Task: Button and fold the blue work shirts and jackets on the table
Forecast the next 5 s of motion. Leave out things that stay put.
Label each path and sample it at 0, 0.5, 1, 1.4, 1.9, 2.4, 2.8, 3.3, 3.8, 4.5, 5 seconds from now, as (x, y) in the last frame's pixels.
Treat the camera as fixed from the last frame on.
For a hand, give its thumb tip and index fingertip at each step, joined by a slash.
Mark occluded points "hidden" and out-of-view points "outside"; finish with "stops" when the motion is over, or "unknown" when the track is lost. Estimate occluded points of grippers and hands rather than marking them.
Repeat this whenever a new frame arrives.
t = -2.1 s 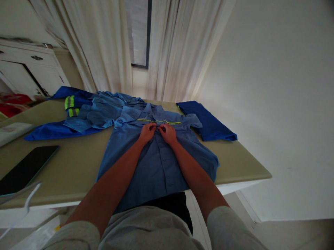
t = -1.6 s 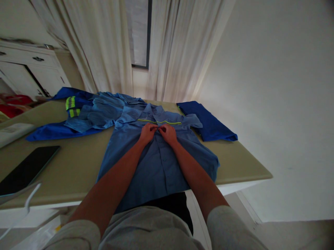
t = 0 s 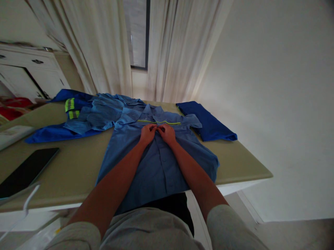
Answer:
blue short-sleeved work shirt with yellow chest stripe: (159, 147) (159, 147) (159, 147) (159, 147) (159, 146) (159, 150) (157, 146) (156, 141) (156, 141) (158, 148) (161, 151)
left hand: (155, 127)/(158, 126) (155, 127)/(157, 126) (155, 129)/(157, 127) (155, 128)/(156, 125) (155, 127)/(155, 125) (160, 125)/(156, 128) (159, 122)/(156, 124) (157, 122)/(156, 124) (159, 123)/(157, 126) (159, 133)/(161, 134) (162, 134)/(159, 138)
right hand: (157, 128)/(158, 129) (158, 128)/(157, 129) (157, 128)/(157, 128) (157, 129)/(157, 128) (158, 129)/(158, 127) (158, 131)/(159, 128) (159, 129)/(158, 128) (159, 130)/(157, 128) (159, 129)/(159, 130) (165, 125)/(165, 124) (160, 143)/(160, 144)

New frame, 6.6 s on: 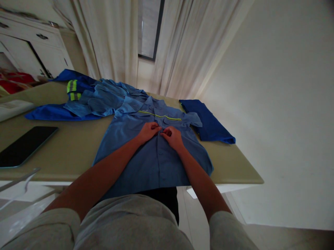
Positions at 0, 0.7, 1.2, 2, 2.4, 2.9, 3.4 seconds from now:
left hand: (163, 128)/(159, 130) (167, 134)/(161, 145) (169, 138)/(161, 142) (172, 136)/(165, 140) (166, 156)/(171, 152) (163, 169)/(172, 162) (165, 163)/(171, 158)
right hand: (160, 132)/(163, 133) (161, 156)/(161, 154) (164, 152)/(162, 153) (166, 148)/(169, 151) (170, 160)/(173, 148) (162, 178)/(165, 157) (202, 158)/(205, 153)

